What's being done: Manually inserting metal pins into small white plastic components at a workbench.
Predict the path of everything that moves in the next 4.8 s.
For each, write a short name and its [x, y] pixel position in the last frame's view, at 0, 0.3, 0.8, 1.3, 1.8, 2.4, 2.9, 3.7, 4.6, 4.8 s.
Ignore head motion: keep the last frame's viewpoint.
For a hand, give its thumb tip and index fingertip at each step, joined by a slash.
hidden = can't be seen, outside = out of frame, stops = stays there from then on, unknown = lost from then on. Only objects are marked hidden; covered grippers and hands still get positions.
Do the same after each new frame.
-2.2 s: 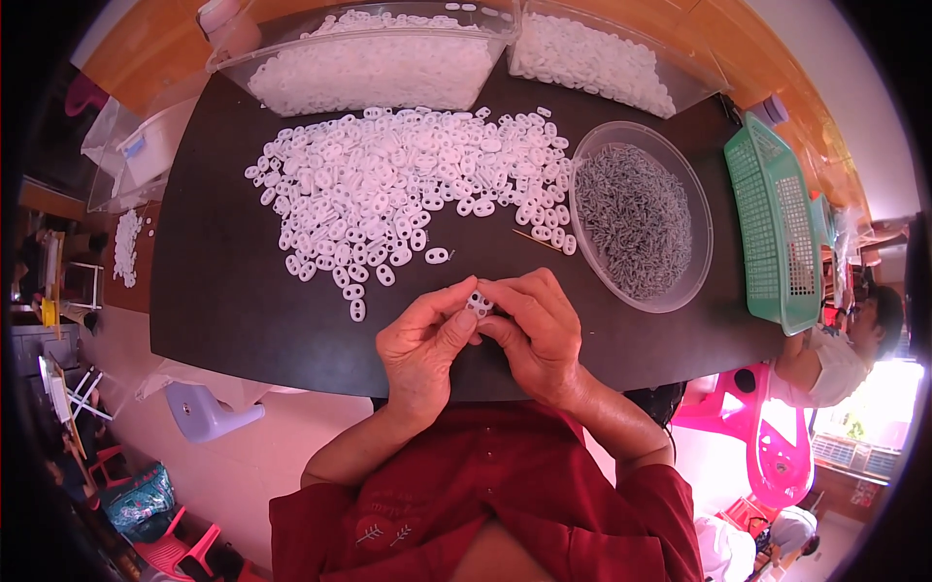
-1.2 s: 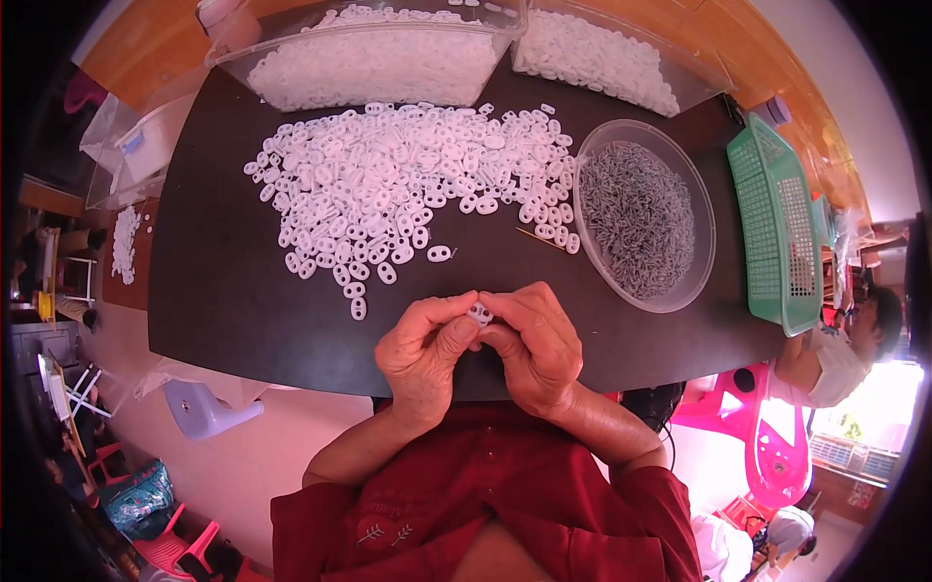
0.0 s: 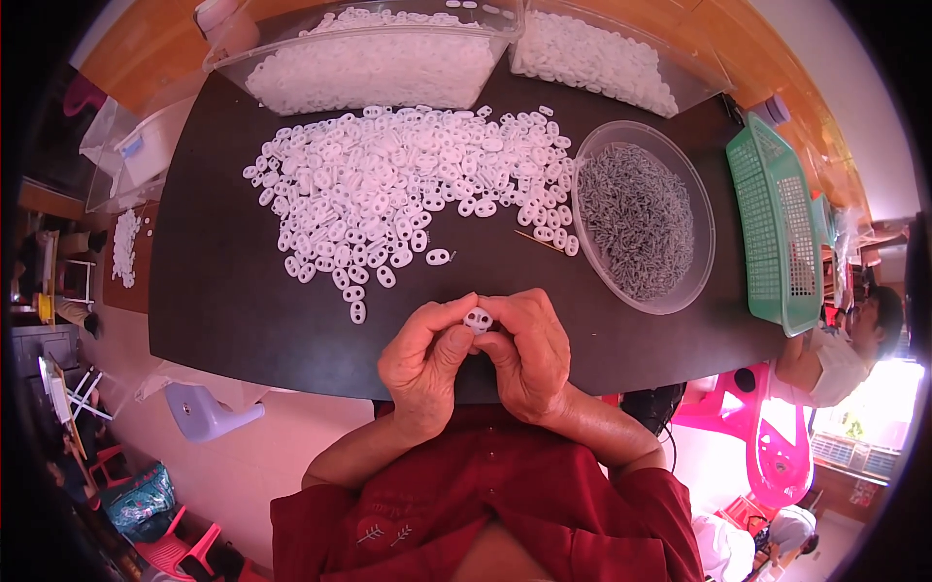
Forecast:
white plastic two-hole cord lock: [478, 320] [477, 328] [481, 330] [483, 317] [689, 3] hidden hidden hidden hidden hidden
white oval plastic piece: hidden hidden hidden hidden hidden hidden hidden [418, 279] [434, 284] [437, 273]
small metal pin: [453, 255] [453, 255] [453, 255] [453, 255] [453, 255] [453, 255] [463, 262] [480, 276] [485, 286] [485, 288]
left hand: [468, 330]/[469, 296] [468, 338]/[467, 305] [472, 342]/[472, 314] [461, 332]/[456, 297] [418, 281]/[420, 262] [393, 257]/[399, 246] [360, 256]/[361, 240] [388, 267]/[403, 253] [412, 281]/[421, 275] [417, 276]/[420, 271]
right hand: [475, 334]/[486, 299] [474, 338]/[486, 304] [477, 336]/[489, 309] [499, 314]/[505, 298] [695, 3]/outside [474, 255]/[470, 241] [465, 256]/[468, 255] [497, 272]/[501, 266] [498, 288]/[489, 278] [483, 293]/[463, 279]

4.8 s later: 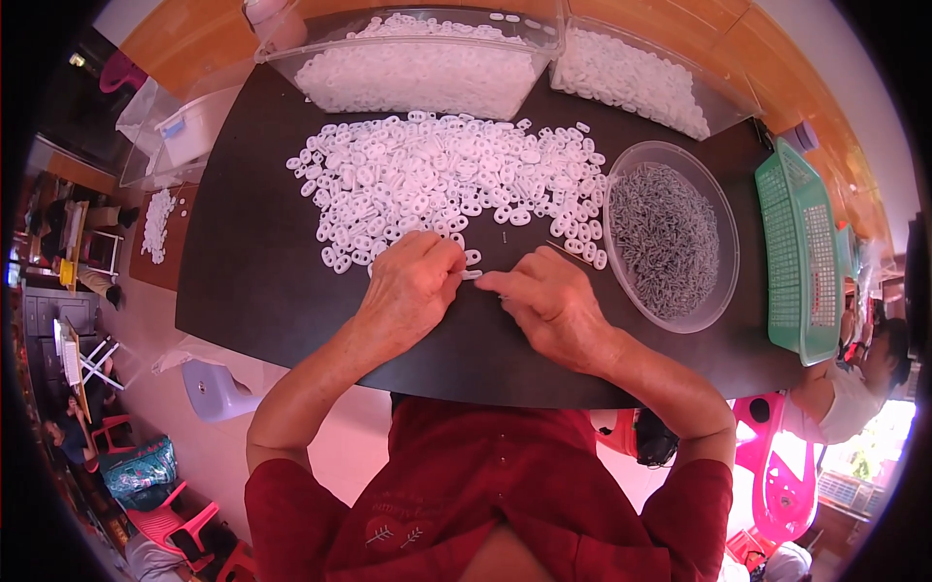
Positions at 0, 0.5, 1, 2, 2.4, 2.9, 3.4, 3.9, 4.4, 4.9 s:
white oval plastic piece: [470, 275] [479, 284] [495, 297] [500, 304] stops
small metal pin: [516, 292] [515, 298] [515, 304] [514, 307] [510, 307] stops
left hand: [451, 276]/[454, 272] [482, 291]/[481, 278] [492, 302]/[496, 293] [499, 308]/[503, 296] [494, 304]/[497, 294] [497, 307]/[498, 300] stops
right hand: [513, 298]/[495, 283] [522, 296]/[514, 283] [524, 311]/[522, 290] [528, 310]/[530, 283] [525, 311]/[528, 284] [523, 311]/[525, 284] [525, 310]/[526, 286] [522, 312]/[521, 286] stops

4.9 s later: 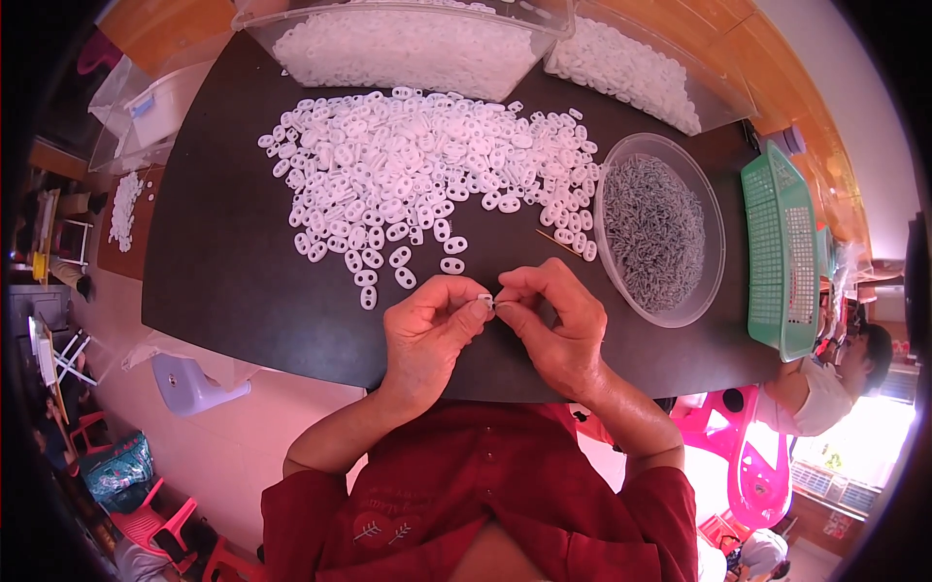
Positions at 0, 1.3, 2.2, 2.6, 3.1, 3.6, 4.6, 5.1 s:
white oval plastic piece: [484, 298] [474, 307] [436, 302] [467, 298] [470, 300] [471, 299] [481, 294] [485, 292]
small metal pin: [494, 303] [484, 307] [450, 297] [478, 294] [481, 295] hidden hidden hidden
white oval plastic shell: [451, 265] [451, 265] [478, 274] [492, 281] [490, 284] stops
left hand: [484, 303]/[486, 295] [477, 311]/[477, 298] [435, 305]/[440, 291] [465, 301]/[466, 287] [472, 301]/[470, 288] [472, 303]/[470, 290] [471, 298]/[475, 270] [472, 298]/[477, 275]
right hand: [506, 304]/[507, 280] [498, 312]/[496, 302] [489, 279]/[481, 269] [505, 281]/[492, 266] [501, 284]/[489, 269] [497, 290]/[492, 275] [491, 310]/[484, 273] [491, 306]/[497, 270]

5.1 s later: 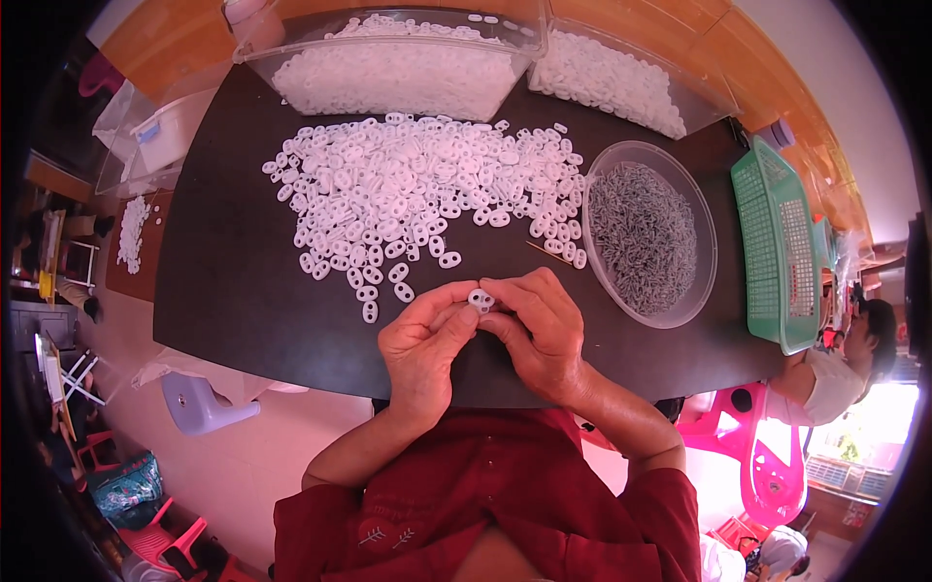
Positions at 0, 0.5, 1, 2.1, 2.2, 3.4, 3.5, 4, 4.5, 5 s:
white oval plastic piece: [479, 303] [477, 303] [477, 304] [474, 311] [473, 311] [471, 325] [470, 327] [468, 333] [549, 250] hidden
white oval plastic shell: [479, 300] [477, 300] [477, 301] [474, 309] [474, 309] [471, 325] [470, 327] [468, 333] [549, 250] hidden
left hand: [466, 308]/[471, 287] [464, 311]/[467, 287] [464, 310]/[468, 290] [458, 321]/[459, 300] [458, 319]/[459, 299] [460, 336]/[460, 308] [460, 337]/[460, 309] [457, 337]/[458, 315] [443, 307]/[445, 278] [421, 248]/[443, 234]
right hand: [485, 316]/[489, 281] [484, 317]/[488, 285] [485, 315]/[490, 283] [478, 321]/[486, 291] [479, 322]/[486, 291] [472, 335]/[481, 305] [470, 334]/[481, 306] [469, 336]/[475, 312] [573, 251]/[576, 233] [656, 46]/[659, 37]

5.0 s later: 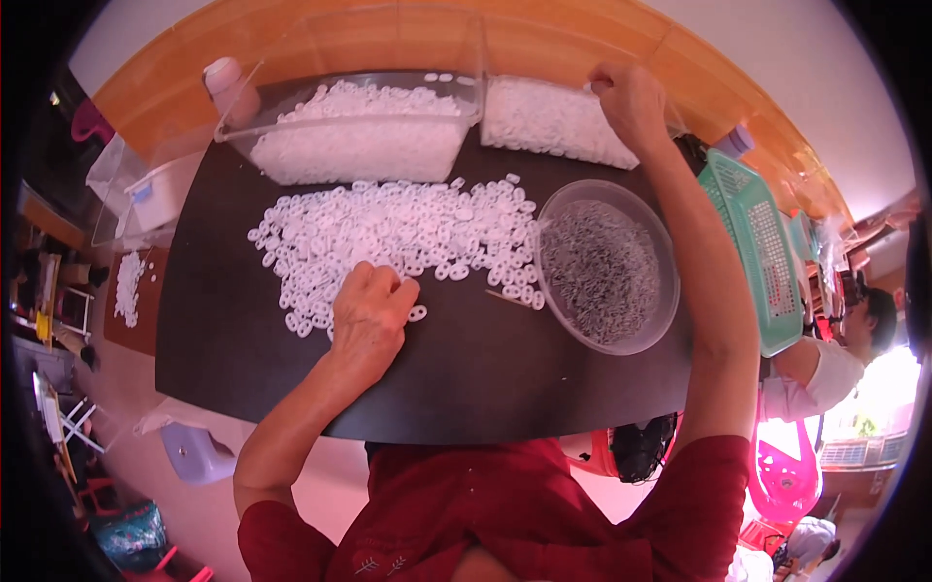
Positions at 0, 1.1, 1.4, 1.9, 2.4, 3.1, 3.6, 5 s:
white oval plastic piece: hidden hidden hidden [435, 328] [445, 339] [446, 344] [445, 345] [392, 348]
small metal pin: hidden hidden hidden [453, 331] [455, 338] [457, 347] [456, 348] [404, 345]
left hand: [393, 301]/[411, 287] [386, 317]/[384, 310] [388, 312]/[383, 308] [427, 327]/[430, 313] [444, 346]/[445, 334] [445, 347]/[448, 345] [447, 350]/[450, 344] [390, 352]/[393, 343]
right hand: [596, 81]/[599, 71] [426, 294]/[427, 290] [451, 280]/[452, 275] [461, 337]/[460, 324] [459, 339]/[456, 325] [465, 350]/[465, 335] [464, 352]/[465, 336] [454, 321]/[452, 304]

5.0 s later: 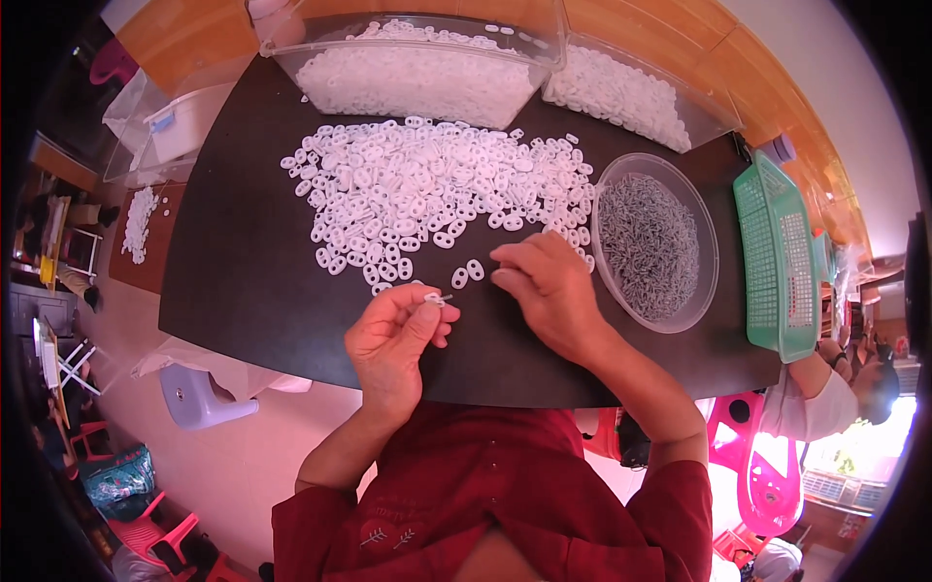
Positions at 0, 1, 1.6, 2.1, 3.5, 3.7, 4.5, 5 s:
white oval plastic piece: [434, 298] [396, 285] [451, 293] [475, 303] [492, 313] [488, 312] [492, 312] [498, 312]
small metal pin: [447, 297] [408, 282] [464, 290] [488, 300] [502, 310] [498, 308] hidden hidden
white oval plastic shell: [459, 278] [429, 317] [494, 303] [505, 308] [515, 296] [511, 297] [498, 304] [502, 306]
left hand: [432, 303]/[435, 294] [388, 289]/[392, 280] [447, 296]/[449, 289] [467, 308]/[473, 299] [491, 316]/[489, 304] [488, 314]/[486, 302] [493, 317]/[489, 292] [499, 320]/[497, 287]
right hand: [500, 277]/[501, 259] [445, 322]/[441, 307] [501, 309]/[506, 295] [508, 319]/[506, 293] [524, 296]/[515, 283] [519, 298]/[512, 284] [510, 309]/[505, 293] [514, 308]/[511, 299]

